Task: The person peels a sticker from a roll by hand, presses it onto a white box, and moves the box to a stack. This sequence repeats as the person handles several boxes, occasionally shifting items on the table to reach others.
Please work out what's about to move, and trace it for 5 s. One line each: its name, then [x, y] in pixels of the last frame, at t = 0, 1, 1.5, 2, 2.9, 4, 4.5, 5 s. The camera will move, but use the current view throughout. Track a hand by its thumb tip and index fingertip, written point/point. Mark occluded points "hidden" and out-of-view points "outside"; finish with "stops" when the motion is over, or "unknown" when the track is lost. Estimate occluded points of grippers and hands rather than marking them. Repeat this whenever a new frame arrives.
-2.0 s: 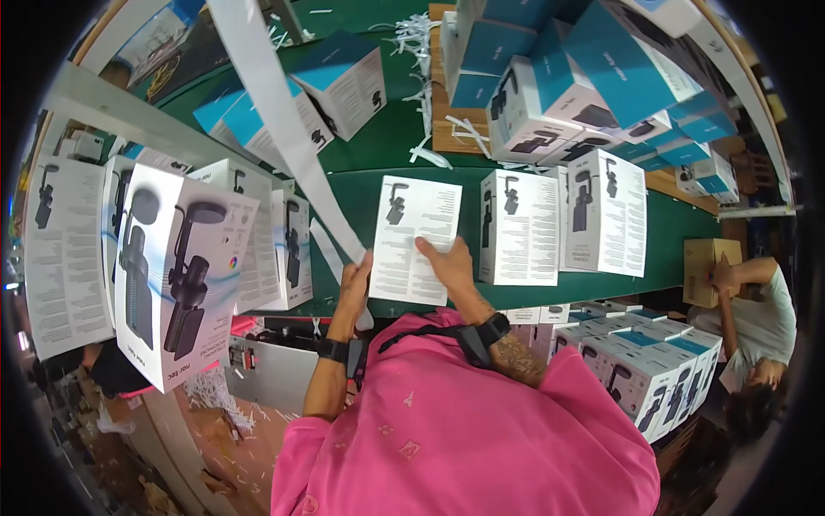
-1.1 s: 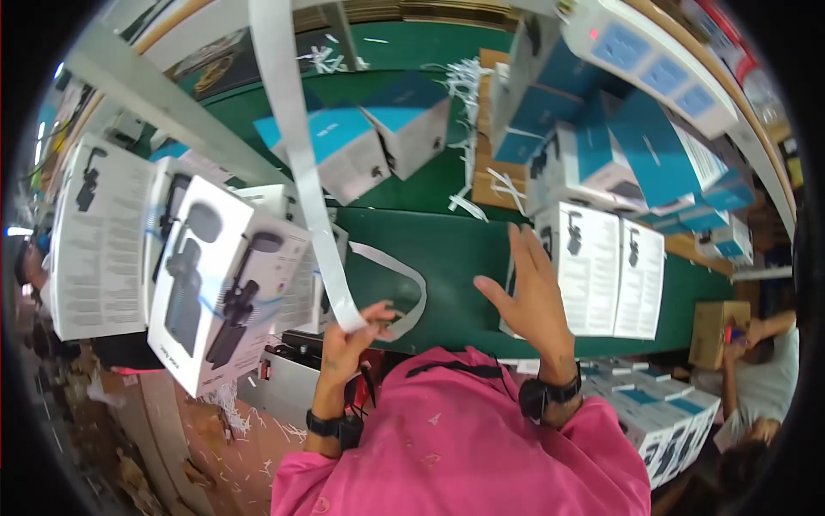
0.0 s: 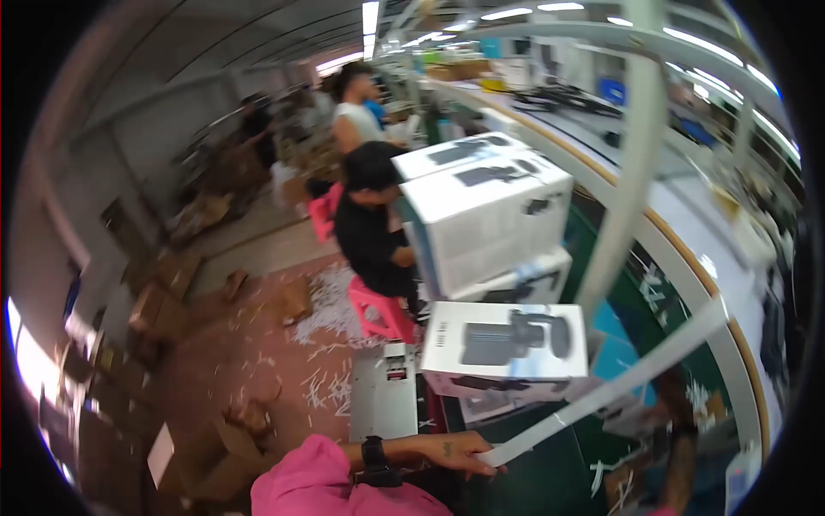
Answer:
white sticker roll with trailing strip: [606, 391] [553, 404] [580, 397] [591, 416] [641, 411] [593, 440] [607, 427] [573, 391]
left hand: [491, 471]/[502, 469] [476, 465]/[498, 455] [485, 466]/[506, 465] [495, 476]/[511, 479] [494, 482]/[511, 485] [400, 483]/[414, 488] [448, 480]/[463, 485] [472, 465]/[492, 473]
right hand: [650, 409]/[663, 374] [580, 456]/[590, 445] [535, 441]/[523, 442] [547, 462]/[542, 452] [764, 261]/[773, 240] unknown

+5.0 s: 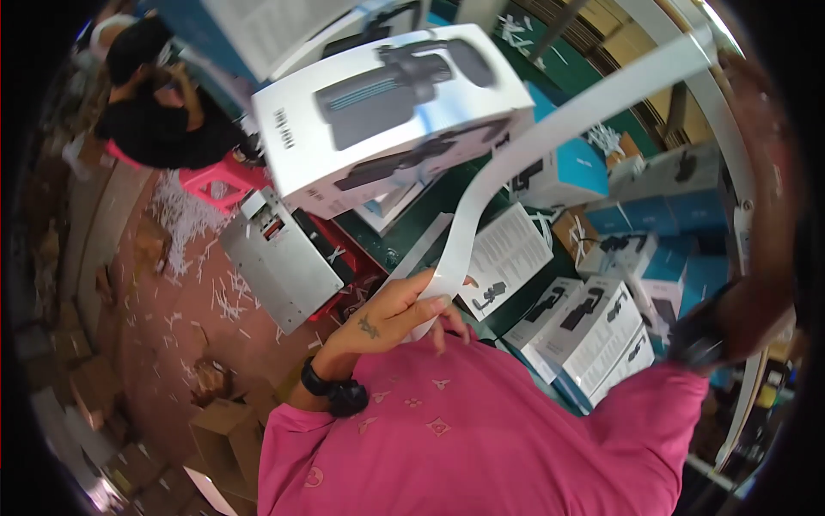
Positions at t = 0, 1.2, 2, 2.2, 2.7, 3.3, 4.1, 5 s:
white sticker roll with trailing strip: [522, 152] [528, 148] [514, 146] [525, 138] [547, 93] [539, 113] [561, 196] [535, 160]
white and teal microphone box: [503, 258] [503, 258] [491, 259] [496, 255] [493, 260] [495, 273] stops
left hand: [446, 298]/[470, 293] [456, 298]/[480, 286] [439, 274]/[461, 265] [449, 271]/[467, 266] [415, 263]/[429, 261] [402, 270]/[419, 262] [470, 296]/[483, 289] [473, 288]/[494, 272]

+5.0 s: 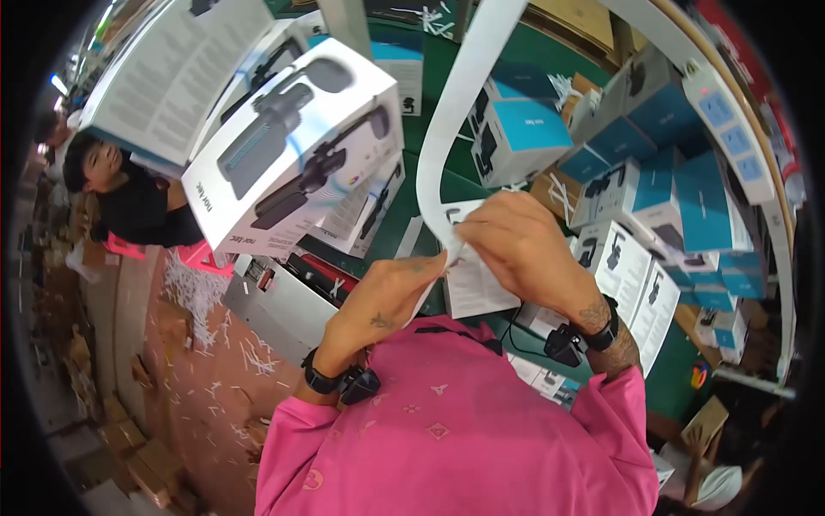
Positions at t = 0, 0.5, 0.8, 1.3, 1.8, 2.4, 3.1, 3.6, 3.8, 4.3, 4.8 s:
white sticker roll with trailing strip: [441, 135] [467, 112] [471, 111] [488, 103] [421, 113] [419, 112] [532, 140] [468, 128] [452, 104] [480, 89] [489, 68]
white and teal microphone box: [477, 264] [477, 264] [477, 264] [480, 263] [483, 265] [498, 263] [498, 264] [530, 276] [548, 282] [610, 310] [610, 310]
left hand: [429, 281]/[445, 259] [397, 280]/[411, 269] [402, 279]/[414, 268] [402, 278]/[415, 268] [392, 271]/[403, 266] [413, 266]/[423, 255] [440, 300]/[448, 295] [399, 285]/[413, 279] [383, 275]/[397, 267] [403, 255]/[414, 251] [424, 256]/[432, 255]
right hand: [483, 245]/[471, 231] [490, 202]/[489, 200] [486, 208]/[486, 203] [460, 261]/[480, 203] [443, 250]/[476, 209] [480, 393]/[490, 386] [445, 291]/[455, 255] [499, 275]/[509, 251] [521, 286]/[529, 263] [555, 233]/[591, 204] [508, 194]/[512, 122]

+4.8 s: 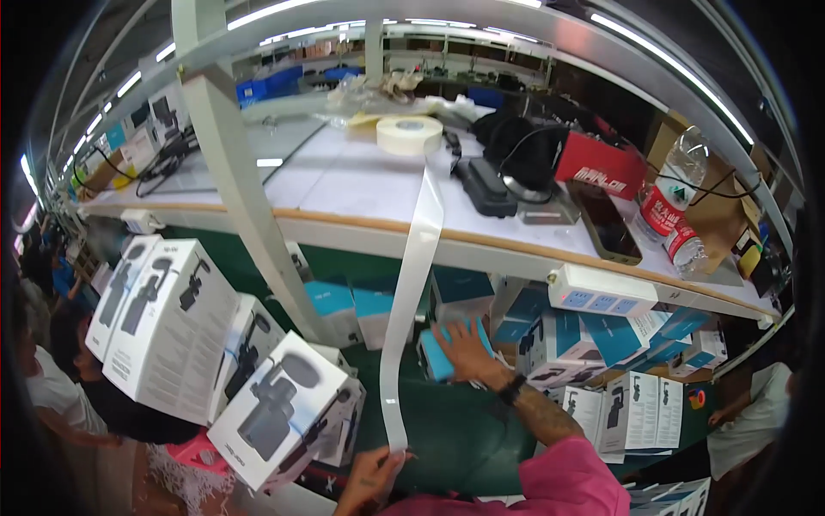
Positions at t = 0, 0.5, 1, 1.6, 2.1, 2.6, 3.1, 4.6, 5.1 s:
white sticker roll with trailing strip: [407, 297] [432, 325] [416, 359] [411, 388] [412, 381] [410, 373] [393, 365] [446, 372] [465, 350]
white and teal microphone box: [454, 351] [472, 412] [460, 439] [447, 440] [447, 440] [447, 440] [447, 440] [465, 443] [454, 446]
left hand: [399, 458]/[405, 455] [411, 480]/[419, 469] [400, 477]/[406, 454] [408, 463]/[423, 453] [418, 474]/[422, 472] [409, 468]/[422, 457] [393, 460]/[403, 450] [410, 463]/[421, 450] [445, 470]/[454, 457]
right hand: [451, 383]/[438, 327] [485, 424]/[473, 364] [439, 473]/[448, 428] [437, 471]/[431, 452] [436, 469]/[426, 454] [483, 421]/[476, 412] [469, 405]/[471, 406] [472, 468]/[508, 444] [467, 456]/[450, 441]

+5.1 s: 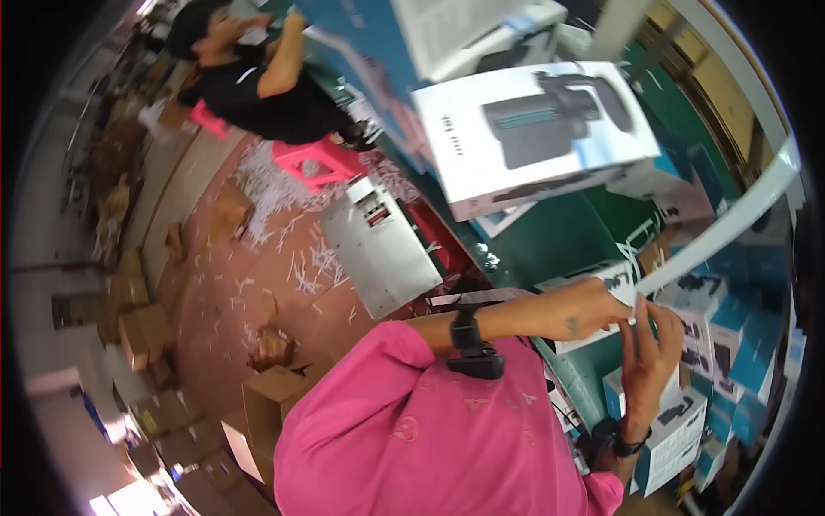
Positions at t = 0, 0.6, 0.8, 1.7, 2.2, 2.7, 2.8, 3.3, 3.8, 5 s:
white sticker roll with trailing strip: [722, 232] [693, 201] [668, 187] [674, 201] [620, 165] [625, 169] [626, 171] [634, 171] [639, 142] [680, 150]
white and teal microphone box: [586, 299] [586, 299] [586, 299] [586, 299] [586, 299] [586, 299] [586, 299] [590, 295] [602, 304] [634, 347]
white and teal microphone box: [632, 133] [632, 133] [632, 133] [632, 133] [632, 133] [632, 133] [632, 133] [632, 133] [632, 133] [626, 271]
left hand: [607, 323]/[624, 317] [620, 306]/[637, 299] [603, 285]/[615, 280] [613, 287]/[614, 285] [583, 247]/[590, 247] [582, 245]/[589, 245] [584, 246]/[590, 245] [583, 249]/[589, 250] [578, 251]/[582, 251] [573, 264]/[582, 263]
right hand: [629, 326]/[642, 299] [651, 308]/[652, 287] [686, 305]/[691, 293] [630, 299]/[635, 281] [659, 288]/[660, 283] [626, 292]/[625, 291] [624, 292]/[624, 292] [586, 280]/[626, 286] [559, 285]/[607, 266] [609, 277]/[630, 220]

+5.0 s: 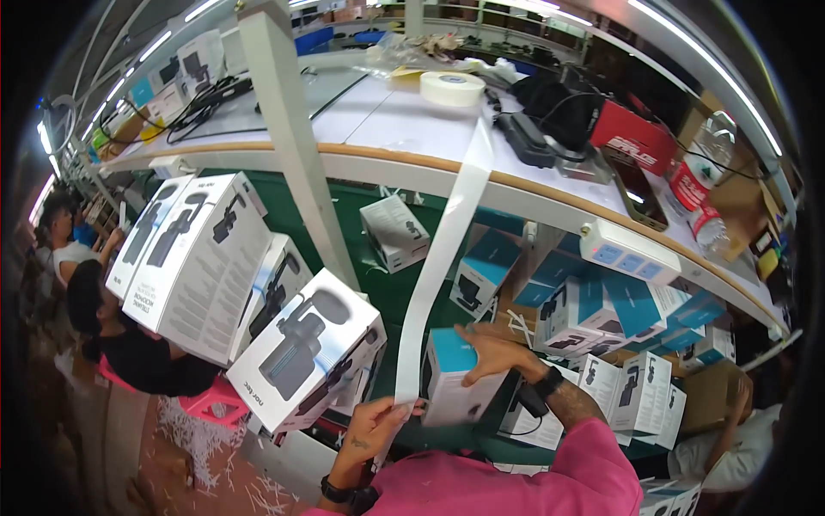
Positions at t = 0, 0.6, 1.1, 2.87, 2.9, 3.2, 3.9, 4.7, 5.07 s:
white sticker roll with trailing strip: [438, 264] [448, 281] [449, 303] [440, 302] [441, 303] [441, 302] [456, 299] [417, 291] [428, 311]
white and teal microphone box: [462, 377] [462, 408] [468, 398] [458, 396] [458, 396] [458, 396] [459, 403] [447, 369] [456, 392]
left hand: [404, 410]/[414, 402] [395, 429]/[407, 424] [409, 424]/[421, 407] [407, 395]/[416, 382] [406, 395]/[416, 382] [405, 391]/[414, 381] [423, 397]/[430, 381] [389, 400]/[397, 390] [397, 404]/[409, 395]
right hand: [467, 381]/[458, 328] [433, 385]/[458, 349] [424, 433]/[428, 399] [485, 359]/[485, 358] [484, 360]/[484, 359] [481, 371]/[483, 368] [439, 398]/[469, 355] [460, 359]/[481, 335] [470, 414]/[492, 425]

